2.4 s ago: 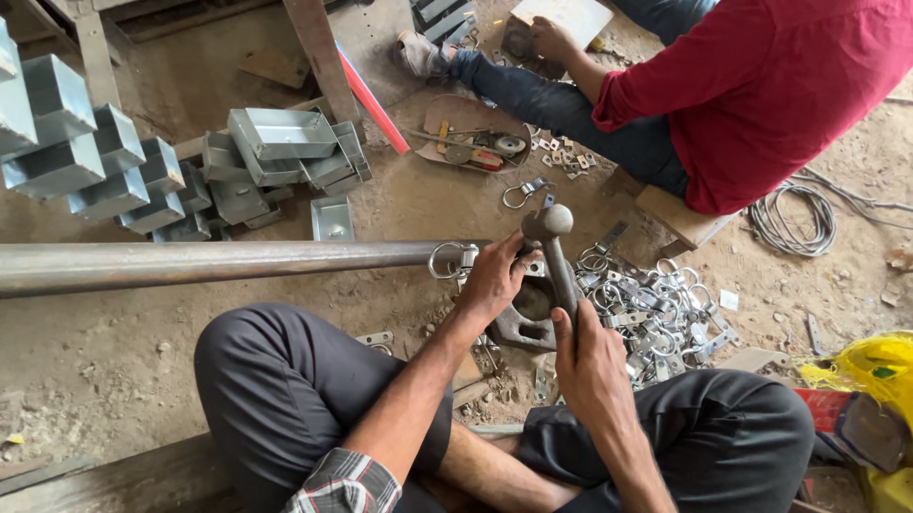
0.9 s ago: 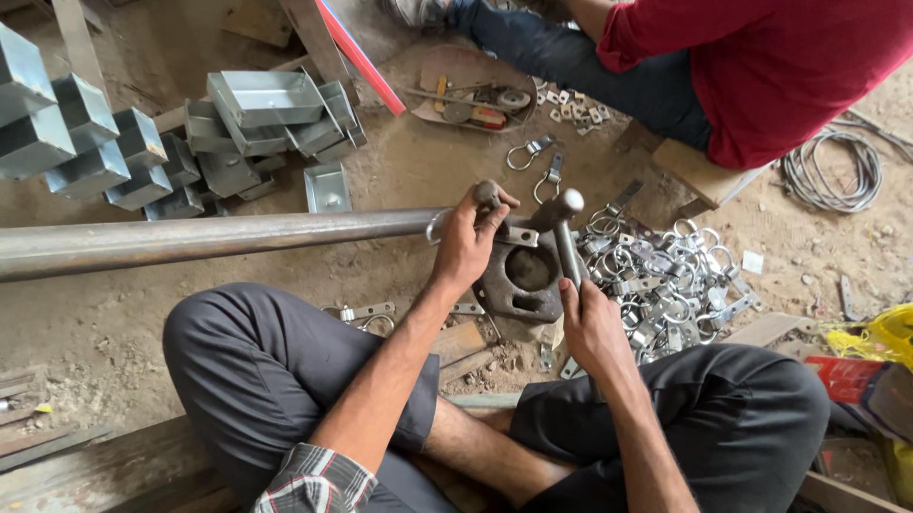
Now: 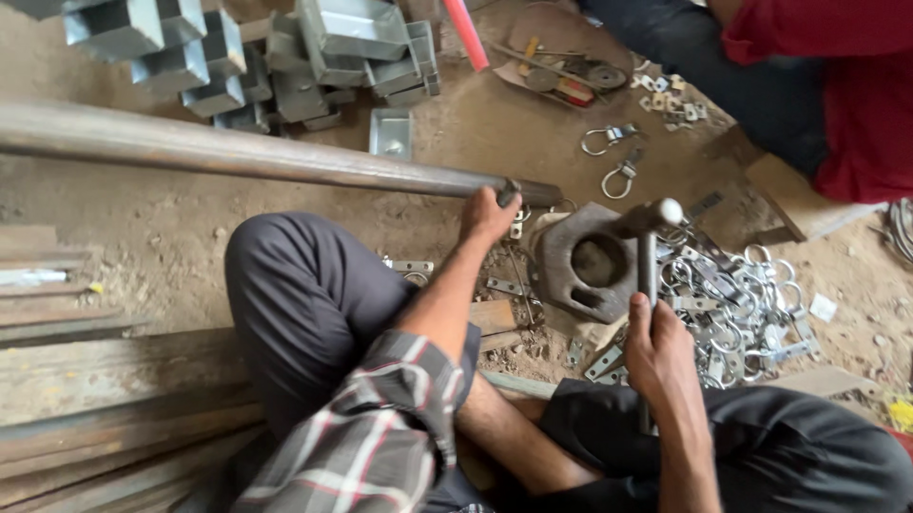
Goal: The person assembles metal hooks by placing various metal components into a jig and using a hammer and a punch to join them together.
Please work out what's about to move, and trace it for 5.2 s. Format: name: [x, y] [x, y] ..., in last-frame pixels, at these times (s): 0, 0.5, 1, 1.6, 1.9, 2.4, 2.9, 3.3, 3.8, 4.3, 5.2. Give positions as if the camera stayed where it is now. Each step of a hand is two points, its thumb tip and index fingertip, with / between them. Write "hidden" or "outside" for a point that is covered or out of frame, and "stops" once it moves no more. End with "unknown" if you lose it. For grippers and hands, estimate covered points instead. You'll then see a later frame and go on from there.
steel hammer: [648, 274] [655, 268] [668, 277] [649, 291] [639, 283] [654, 274] [634, 299] [641, 315] [631, 327] [631, 327] [614, 295]
steel punch: [506, 194] [501, 226] [514, 229] [551, 235] [558, 205] [572, 140] [555, 162] [580, 210] [577, 223] [585, 226] [562, 210]
metal strap hook with ring: [565, 222] [565, 225] [565, 225] [555, 228] [561, 243] [585, 165] [617, 188] [629, 240] [642, 271] [639, 263] [586, 221]
left hand: [520, 195]/[498, 198] [507, 231]/[497, 242] [518, 230]/[510, 239] [551, 240]/[547, 233] [548, 243]/[543, 237] [580, 160]/[569, 164] [594, 176]/[579, 187] [609, 240]/[594, 244] [616, 276]/[629, 243] [618, 248]/[625, 243] [588, 225]/[573, 230]
right hand: [640, 296]/[632, 330] [643, 303]/[645, 327] [654, 314]/[658, 323] [633, 326]/[644, 322] [628, 317]/[640, 312] [637, 303]/[641, 312] [631, 326]/[626, 341] [669, 297]/[678, 265] [703, 303]/[698, 268] [663, 310]/[643, 290] [602, 321]/[624, 300]

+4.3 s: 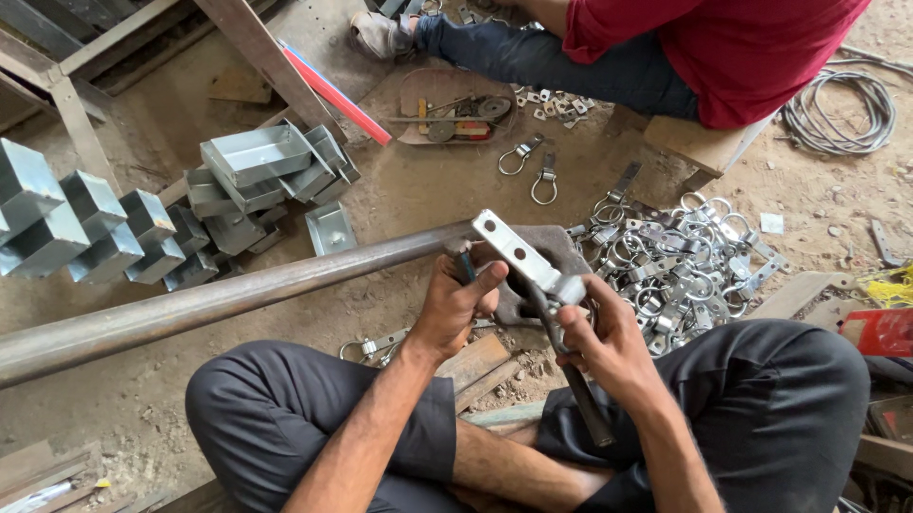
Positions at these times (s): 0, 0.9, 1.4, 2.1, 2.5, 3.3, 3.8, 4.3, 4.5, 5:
steel hammer: [556, 339] [542, 307] [615, 292] [599, 320] [608, 324] [624, 338] [623, 333] [678, 323] [664, 316] [640, 277]
steel punch: [464, 262] [456, 250] [510, 256] [465, 264] [489, 231] [525, 251] [538, 253] [555, 251] stops
metal strap hook with ring: [542, 271] [489, 249] [529, 259] [510, 266] [522, 266] [524, 265] [522, 267] [502, 266] stops
left hand: [499, 270]/[508, 262] [482, 255]/[476, 263] [518, 260]/[515, 249] [474, 266]/[461, 266] [506, 245]/[510, 243] [549, 257]/[552, 250] [559, 258]/[559, 253] [569, 259]/[570, 247] stops
right hand: [565, 312]/[555, 295] [542, 337]/[556, 307] [606, 306]/[624, 269] [594, 357]/[611, 308] [599, 345]/[619, 299] [612, 364]/[637, 323] [615, 361]/[633, 323] [681, 349]/[632, 325] [641, 348]/[628, 337] [631, 310]/[627, 319]

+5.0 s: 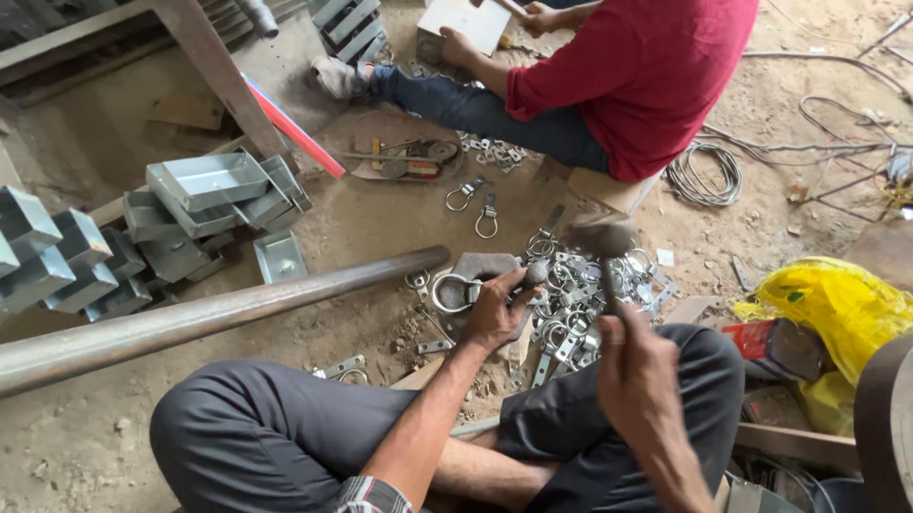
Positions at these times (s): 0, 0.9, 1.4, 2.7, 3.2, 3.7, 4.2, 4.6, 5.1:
steel hammer: [611, 289] [629, 340] [629, 339] [613, 338] [611, 337] stops
steel punch: [531, 278] [504, 265] [508, 274] stops
left hand: [540, 286]/[539, 275] [518, 270]/[521, 270] [525, 279]/[530, 276] [520, 277]/[524, 276] [529, 282]/[526, 273] [528, 283]/[524, 276] [524, 279]/[520, 267] [523, 280]/[518, 269] [527, 282]/[522, 279]
right hand: [606, 316]/[599, 325] [621, 355]/[608, 378] [628, 350]/[608, 370] [612, 349]/[595, 370] [610, 348]/[586, 364] stops

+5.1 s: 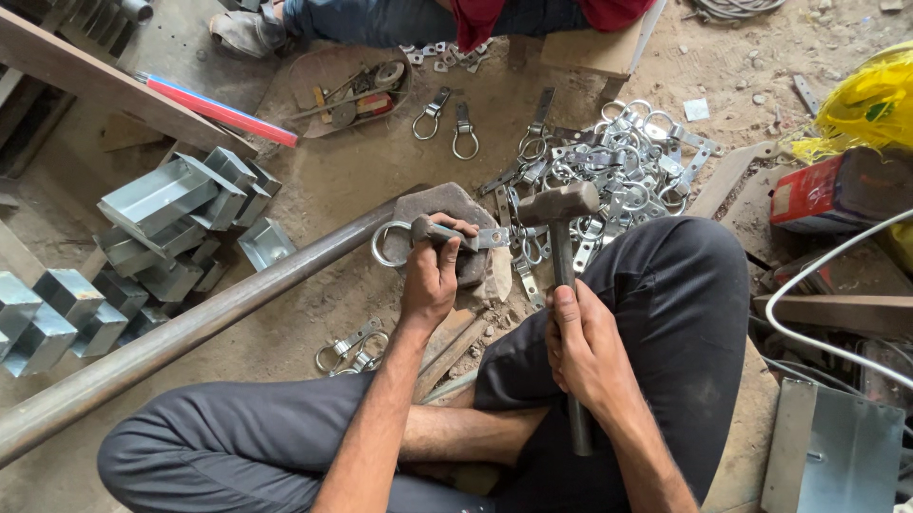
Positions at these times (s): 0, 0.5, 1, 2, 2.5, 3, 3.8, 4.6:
steel hammer: [562, 274] [563, 273] [562, 279] [520, 269] [508, 271] [610, 314] [619, 314] [612, 306]
steel punch: [439, 232] [449, 231] [459, 231] [480, 234] [481, 238] [434, 215] [359, 247] [419, 206]
left hand: [456, 237]/[460, 230] [469, 239]/[470, 226] [482, 244]/[482, 232] [495, 249]/[495, 223] [502, 251]/[498, 228] [449, 226]/[466, 217] [385, 261]/[374, 267] [446, 213]/[443, 200]
right hand: [561, 287]/[550, 316] [560, 289]/[549, 316] [560, 292]/[551, 321] [519, 300]/[531, 304] [525, 311]/[544, 307] [611, 339]/[594, 355] [623, 334]/[597, 357] [617, 330]/[593, 351]

